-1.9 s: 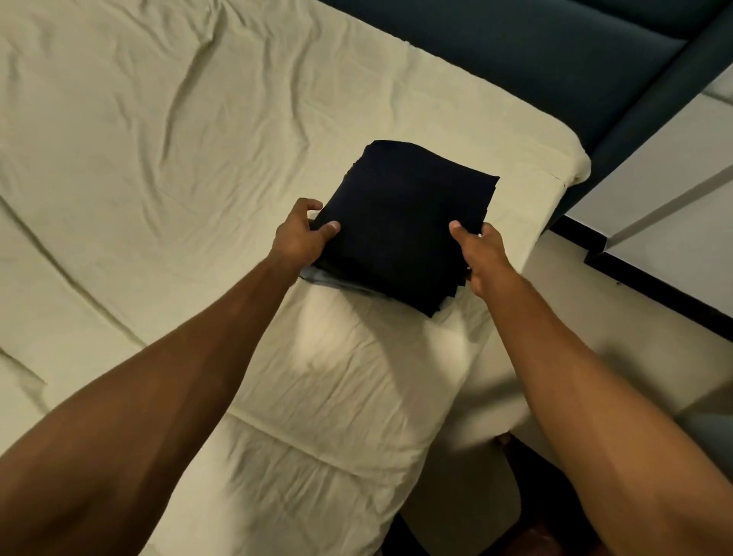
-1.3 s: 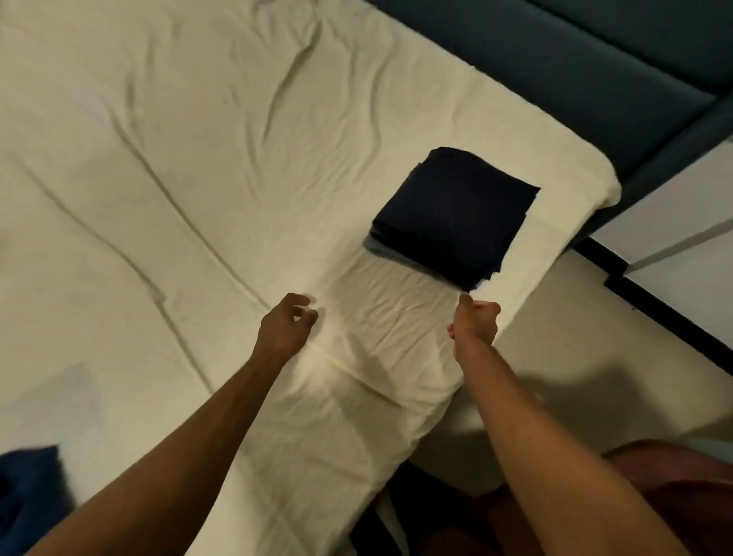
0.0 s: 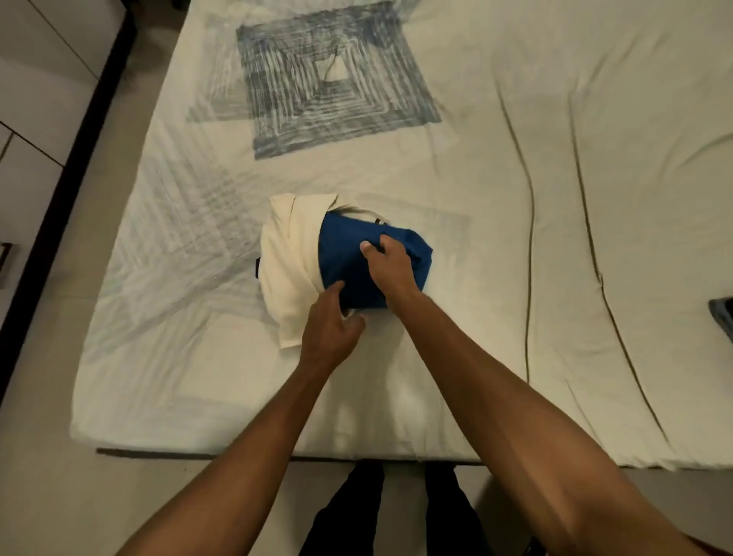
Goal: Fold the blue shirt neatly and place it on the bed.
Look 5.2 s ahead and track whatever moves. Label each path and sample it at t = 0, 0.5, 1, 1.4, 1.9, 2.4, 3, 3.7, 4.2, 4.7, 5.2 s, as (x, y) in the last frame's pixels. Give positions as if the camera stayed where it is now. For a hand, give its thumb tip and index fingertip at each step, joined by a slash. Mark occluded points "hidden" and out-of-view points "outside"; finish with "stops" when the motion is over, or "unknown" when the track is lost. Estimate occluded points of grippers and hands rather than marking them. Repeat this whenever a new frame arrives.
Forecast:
blue long-sleeved shirt: (364, 264) (470, 97) (725, 93) outside outside outside (721, 239) (666, 226) outside outside outside
cream shirt with maroon-striped collar: (291, 261) (299, 184) (424, 228) stops
left hand: (363, 315)/(339, 282) (414, 147)/(364, 148) (604, 121)/(586, 134) outside unknown
right hand: (366, 242)/(369, 241) outside unknown

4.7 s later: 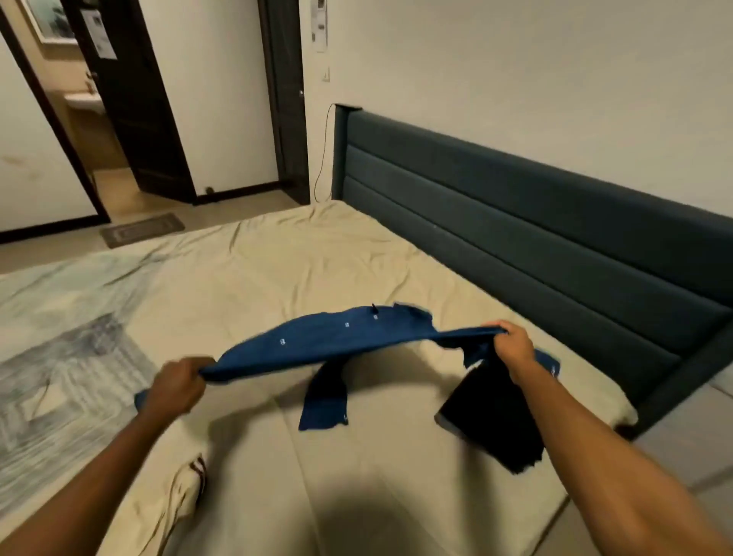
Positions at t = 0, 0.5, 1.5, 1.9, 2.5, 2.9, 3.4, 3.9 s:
blue long-sleeved shirt: (338, 338) (275, 485) (301, 454) (292, 457) (284, 443) (284, 449) (281, 442) (303, 466)
left hand: (191, 383)/(212, 378) (132, 469)/(193, 419) (226, 396)/(211, 393) (272, 534)/(258, 522) (250, 482)/(249, 480) (260, 520)/(251, 515) (226, 487)/(226, 487) outside/(251, 555)
right hand: (502, 340)/(480, 334) (537, 326)/(547, 349) (347, 335)/(351, 313) (407, 480)/(427, 475) (388, 421)/(388, 410) (343, 477)/(363, 456) (395, 437)/(403, 442) (433, 485)/(448, 489)

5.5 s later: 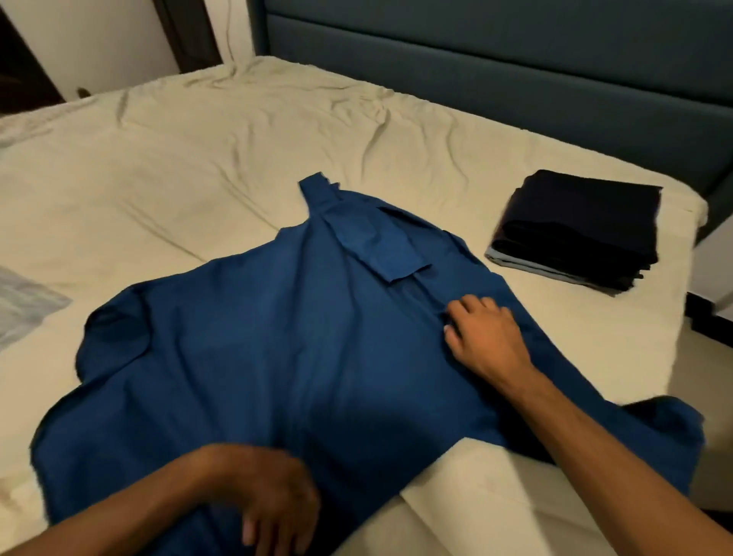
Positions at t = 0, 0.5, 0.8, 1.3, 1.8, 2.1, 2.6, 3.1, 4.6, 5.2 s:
blue long-sleeved shirt: (315, 373) (263, 388) (263, 388) (263, 388) (263, 388) (263, 388) (263, 388) (270, 389) (285, 335) (282, 361)
cream shirt with maroon-striped collar: (17, 510) (17, 510) (17, 510) (17, 510) outside outside outside stops
left hand: (302, 510)/(302, 535) (120, 344)/(94, 339) (184, 339)/(185, 306) (145, 395)/(108, 355) (33, 517)/outside outside outside/(157, 521) outside (113, 448)/(85, 486) outside
right hand: (449, 326)/(455, 315) (371, 338)/(387, 314) (236, 365)/(252, 326) (238, 380)/(259, 338) (228, 393)/(251, 346) (209, 407)/(231, 356) (205, 480)/(210, 416) (231, 530)/(223, 455) (322, 338)/(323, 333) (361, 387)/(366, 390)

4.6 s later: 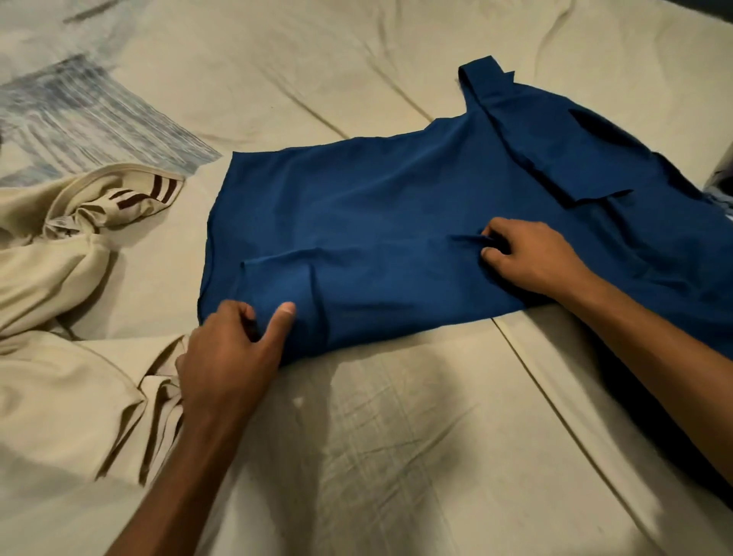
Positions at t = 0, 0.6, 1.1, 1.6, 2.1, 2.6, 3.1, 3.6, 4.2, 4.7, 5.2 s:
blue long-sleeved shirt: (441, 235) (453, 258) (457, 261) (459, 274) (451, 243) (447, 232) (446, 233) (427, 243) (458, 227) (425, 222) (426, 241)
left hand: (283, 299)/(254, 328) (232, 437)/(224, 442) (291, 332)/(270, 356) outside/(284, 511) (219, 329)/(226, 334) (236, 281)/(218, 283) (300, 303)/(287, 266) (641, 430)/(660, 324) (628, 14)/(559, 26) (541, 249)/(503, 244) (554, 323)/(533, 298)
right hand: (486, 248)/(486, 242) (553, 308)/(550, 314) (564, 341)/(555, 322) (612, 362)/(603, 337) (625, 243)/(618, 237) (580, 245)/(581, 230) (565, 263)/(586, 205) (681, 367)/(688, 346) (689, 182)/(711, 153) (692, 197)/(698, 204) outside

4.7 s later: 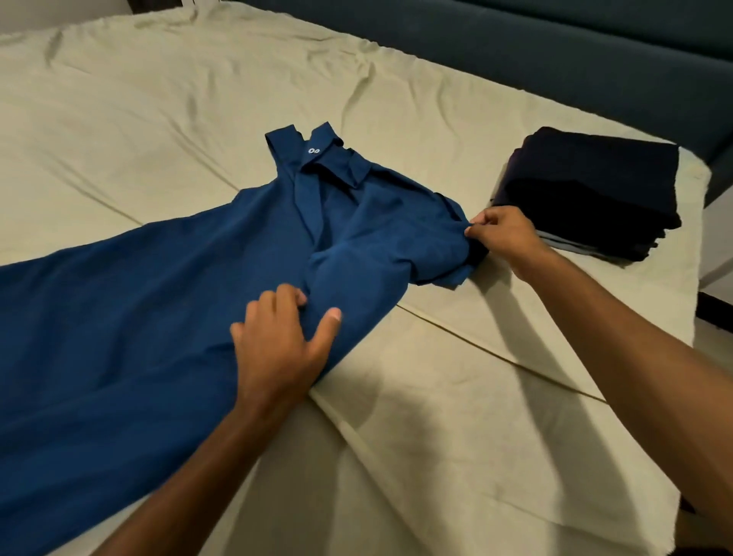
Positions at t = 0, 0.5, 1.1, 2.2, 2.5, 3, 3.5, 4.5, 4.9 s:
blue long-sleeved shirt: (240, 298) (244, 318) (245, 323) (206, 333) (210, 333) (210, 336) (210, 336) (300, 289) (302, 286)
left hand: (332, 312)/(302, 313) (356, 387)/(335, 365) (343, 388)/(341, 382) outside outside (77, 476)/(69, 431) (305, 388)/(295, 333) (347, 185)/(339, 141) (346, 107)/(333, 52)
right hand: (466, 229)/(469, 235) (515, 245)/(508, 253) (521, 255)/(527, 254) (107, 476)/(124, 419) (109, 486)/(129, 421) (126, 471)/(140, 401) (341, 332)/(337, 286) (382, 262)/(390, 235) (384, 264)/(390, 238)

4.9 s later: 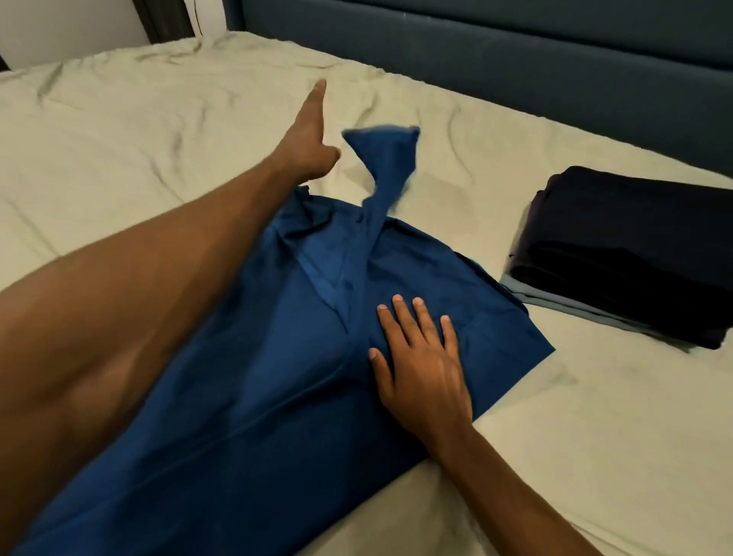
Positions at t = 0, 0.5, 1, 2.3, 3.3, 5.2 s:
blue long-sleeved shirt: (281, 361) (294, 377) (273, 382) (214, 395) (212, 406) (135, 458)
left hand: (334, 152)/(318, 90) (384, 215)/(382, 203) (253, 149)/(263, 141) (106, 344)/(61, 335) (122, 1)/outside outside
right hand: (376, 347)/(386, 309) (375, 348)/(383, 312) (375, 350)/(383, 305) (374, 349)/(388, 327) (351, 291)/(354, 248) (406, 356)/(404, 342)

